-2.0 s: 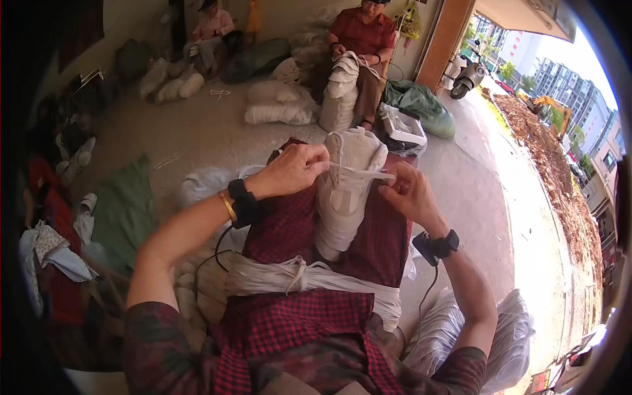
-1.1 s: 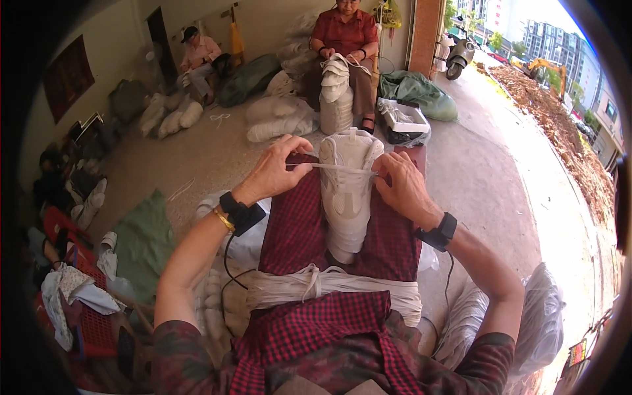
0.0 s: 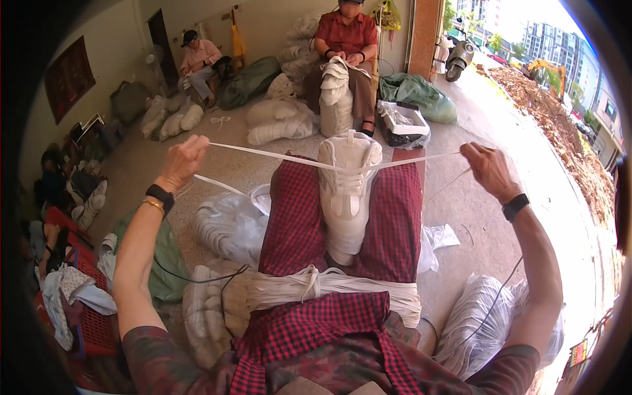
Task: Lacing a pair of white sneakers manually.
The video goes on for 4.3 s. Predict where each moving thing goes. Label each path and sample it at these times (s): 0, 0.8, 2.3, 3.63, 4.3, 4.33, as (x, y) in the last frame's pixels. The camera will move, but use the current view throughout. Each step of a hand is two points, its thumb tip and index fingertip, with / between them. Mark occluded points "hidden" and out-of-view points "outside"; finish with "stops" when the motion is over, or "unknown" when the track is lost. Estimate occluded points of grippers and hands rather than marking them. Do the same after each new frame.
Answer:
white shoelace: (350, 172) (351, 176) (350, 175) (337, 178) (365, 179) (366, 178)
left hand: (204, 147)/(205, 143) (101, 142)/(103, 131) (333, 172)/(329, 169) (334, 173)/(335, 149) (378, 147)/(379, 144) (377, 148)/(378, 147)
right hand: (469, 155)/(467, 151) (523, 153)/(520, 144) (373, 170)/(375, 171) (345, 161)/(344, 149) (400, 141)/(397, 128) (397, 142)/(395, 128)

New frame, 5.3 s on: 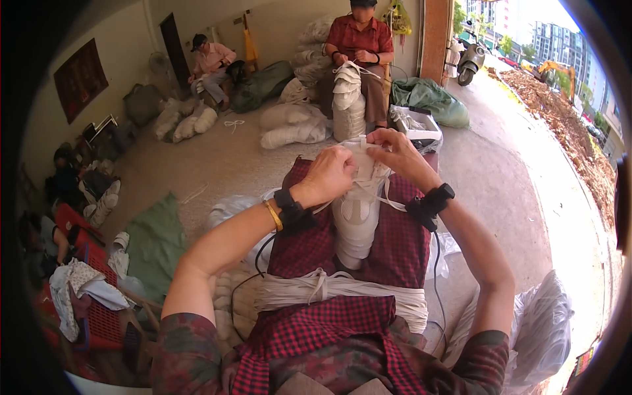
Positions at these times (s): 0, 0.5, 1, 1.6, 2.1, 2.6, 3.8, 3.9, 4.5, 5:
white shoelace: (363, 183) (376, 189) (360, 170) (376, 176) (381, 182) (357, 173) (360, 177) (360, 176) (376, 182) (356, 178)
left hand: (349, 170)/(349, 170) (363, 168)/(364, 163) (353, 165)/(349, 154) (357, 156)/(357, 153) (369, 173)/(372, 170) (302, 145)/(303, 146) (361, 155)/(361, 156) (360, 156)/(360, 157) (360, 183)/(362, 179) (359, 154)/(358, 143)
right hand: (370, 152)/(372, 141) (375, 152)/(375, 140) (373, 166)/(366, 154) (457, 148)/(449, 143) (386, 176)/(387, 155) (384, 166)/(386, 156) (384, 170)/(384, 168) (384, 169)/(383, 167) (380, 173)/(381, 177) (376, 171)/(376, 170)

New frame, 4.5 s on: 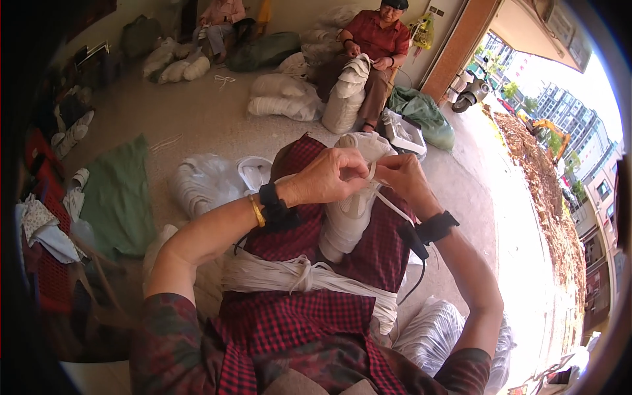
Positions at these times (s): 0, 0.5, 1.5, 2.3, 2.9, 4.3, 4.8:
white shoelace: (373, 182) (353, 171) (351, 176) (348, 172) (366, 175) (362, 168) (353, 167)
left hand: (360, 179)/(363, 175) (363, 149)/(364, 137) (352, 161)/(349, 156) (343, 157)/(346, 151) (350, 157)/(351, 153) (331, 181)/(319, 166) (325, 140)/(315, 150)
right hand: (378, 173)/(377, 177) (375, 171)/(374, 169) (374, 168)/(375, 162) (362, 168)/(365, 164) (383, 148)/(382, 155) (423, 140)/(413, 146) (413, 180)/(416, 177)

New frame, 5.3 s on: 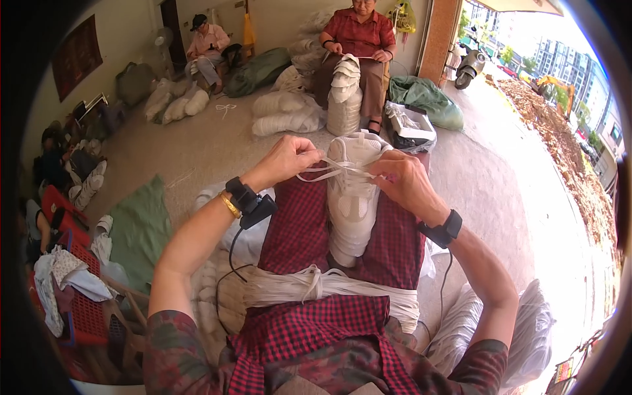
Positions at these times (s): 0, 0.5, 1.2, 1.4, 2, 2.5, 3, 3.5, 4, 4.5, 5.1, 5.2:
white shoelace: (348, 169) (347, 168) (354, 171) (348, 170) (354, 173) (354, 169) stops
left hand: (321, 154)/(315, 162) (325, 160)/(320, 157) (337, 168)/(329, 166) (326, 153)/(320, 154) (332, 184)/(323, 178) (303, 145)/(303, 141) (330, 168)/(329, 162) (333, 163)/(331, 155) (180, 133)/(183, 126) (113, 139)/(114, 129) (328, 144)/(331, 141) (334, 151)/(337, 148)
right hand: (378, 178)/(372, 171) (386, 180)/(379, 161) (387, 179)/(382, 164) (388, 181)/(383, 163) (381, 161)/(379, 151) (399, 160)/(402, 161) (492, 163)/(491, 167) (389, 174)/(392, 163) (509, 183)/(510, 182) (583, 192)/(583, 185) (387, 169)/(387, 161) (387, 171)/(389, 163)

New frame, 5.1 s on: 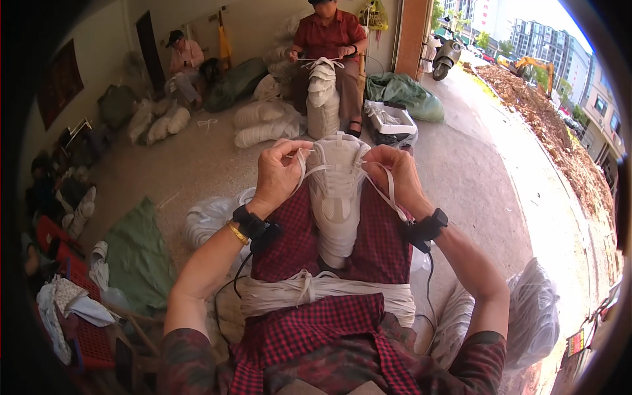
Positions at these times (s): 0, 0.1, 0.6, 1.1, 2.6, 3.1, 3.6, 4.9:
left hand: (308, 150)/(310, 147) (314, 156)/(317, 153) (313, 171)/(313, 167) (317, 167)/(316, 158) (323, 165)/(316, 164) (353, 127)/(353, 137) (287, 104)/(299, 110) (307, 168)/(307, 163)
right hand: (368, 168)/(368, 160) (368, 170)/(369, 162) (365, 168)/(369, 157) (369, 170)/(359, 159) (354, 104)/(351, 114) (341, 106)/(337, 110) (365, 134)/(355, 142) (488, 128)/(478, 130)

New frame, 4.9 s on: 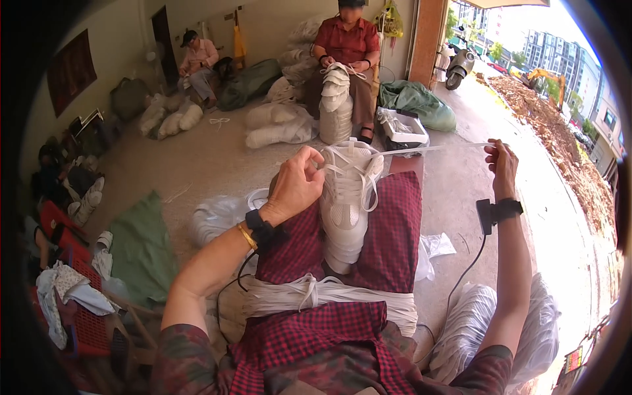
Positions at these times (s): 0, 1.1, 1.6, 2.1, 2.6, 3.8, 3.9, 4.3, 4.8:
left hand: (318, 171)/(318, 166) (278, 131)/(276, 133) (240, 160)/(240, 157) (322, 169)/(328, 156) (259, 154)/(261, 148) (315, 155)/(315, 151) (322, 159)/(321, 157) (323, 167)/(322, 166) (325, 167)/(324, 165)
right hand: (500, 141)/(491, 142) (373, 210)/(379, 198) (384, 180)/(386, 170) (384, 171)/(386, 161) (436, 164)/(435, 160) (385, 173)/(384, 169) (386, 175)/(385, 169) (385, 174)/(387, 165) (378, 174)/(380, 165)

